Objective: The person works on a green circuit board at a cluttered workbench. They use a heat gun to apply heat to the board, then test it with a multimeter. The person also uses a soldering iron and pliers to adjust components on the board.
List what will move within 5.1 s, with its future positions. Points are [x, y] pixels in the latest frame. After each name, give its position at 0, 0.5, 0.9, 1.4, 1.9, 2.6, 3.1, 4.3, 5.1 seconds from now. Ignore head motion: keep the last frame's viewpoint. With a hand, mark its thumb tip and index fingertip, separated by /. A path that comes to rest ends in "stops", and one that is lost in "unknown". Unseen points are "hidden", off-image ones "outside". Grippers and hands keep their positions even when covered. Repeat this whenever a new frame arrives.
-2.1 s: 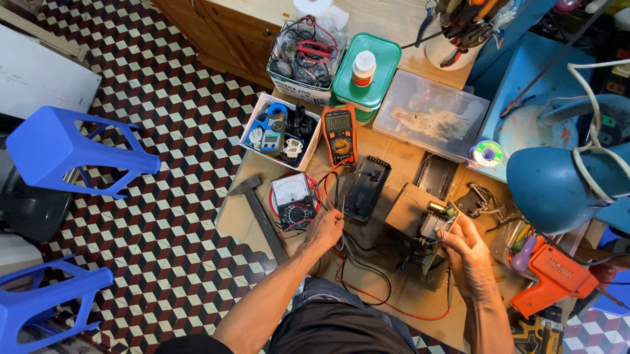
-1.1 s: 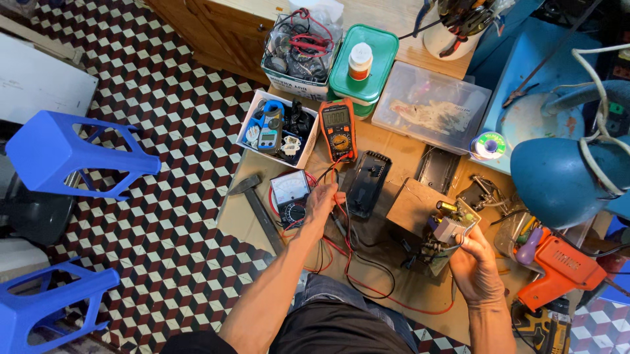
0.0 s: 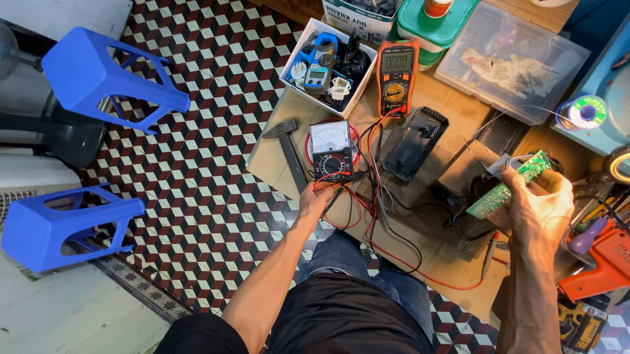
green circuit board: [507, 185] [518, 198] [526, 199] [526, 195] [525, 195] [523, 196] [515, 200] [540, 193] [518, 209]
red test probe: [362, 204] [362, 204] [362, 204] [374, 210] [365, 228] [353, 211] [455, 215] [518, 183] [498, 185]
black test probe: [332, 202] [333, 202] [337, 198] [363, 215] [356, 205] [335, 204] [432, 213] [488, 219] [515, 237]
left hand: [332, 188]/[328, 184] [360, 220]/[361, 211] [338, 204]/[333, 194] [365, 218]/[364, 207] [354, 212]/[353, 205] [336, 212]/[338, 202] [445, 220]/[456, 216] [486, 212]/[498, 203] [484, 198]/[491, 191]
right hand: [505, 170]/[538, 169] [530, 200]/[539, 186] [538, 200]/[546, 191] [540, 197]/[544, 187] [542, 195]/[542, 185] [541, 196]/[539, 186] [536, 199]/[534, 190] [493, 215]/[505, 200] [537, 225]/[528, 218]

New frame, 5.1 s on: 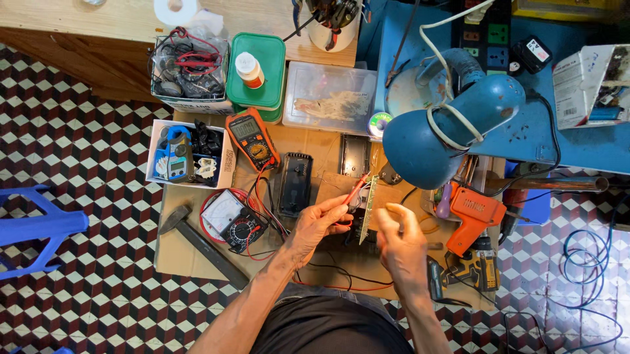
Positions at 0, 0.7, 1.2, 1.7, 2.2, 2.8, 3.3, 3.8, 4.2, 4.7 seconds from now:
green circuit board: [366, 206] [383, 204] [386, 214] [385, 218] [384, 220] [370, 221] [366, 220] [353, 214] [348, 225] [341, 227]
red test probe: [355, 191] [348, 187] [369, 205] [361, 214] [362, 216] [350, 214] [347, 213] hidden hidden hidden
black test probe: [377, 228] [400, 230] [400, 242] [399, 254] [398, 257] [387, 257] [383, 255] [369, 247] [377, 236] [382, 230]
left hand: [342, 208]/[352, 197] [335, 206]/[333, 197] [374, 206]/[381, 194] [371, 210]/[376, 197] [374, 213]/[377, 203] [364, 211]/[368, 201] [360, 206]/[363, 199] [338, 199]/[343, 195] [328, 200]/[335, 195] [319, 202]/[328, 198]
right hand: [380, 214]/[380, 209] [389, 217]/[391, 209] [389, 234]/[395, 219] [388, 246]/[394, 230] [386, 248]/[391, 233] [374, 242]/[379, 228] [371, 243]/[376, 225] [356, 237]/[364, 221] [376, 243]/[379, 222] [378, 221]/[379, 204]

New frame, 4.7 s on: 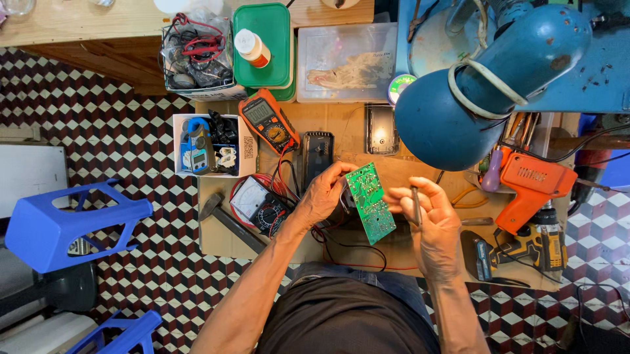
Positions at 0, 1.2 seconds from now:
black test probe: [416, 206] [390, 197]
right hand: [410, 197]/[412, 177] [385, 192]/[383, 188]

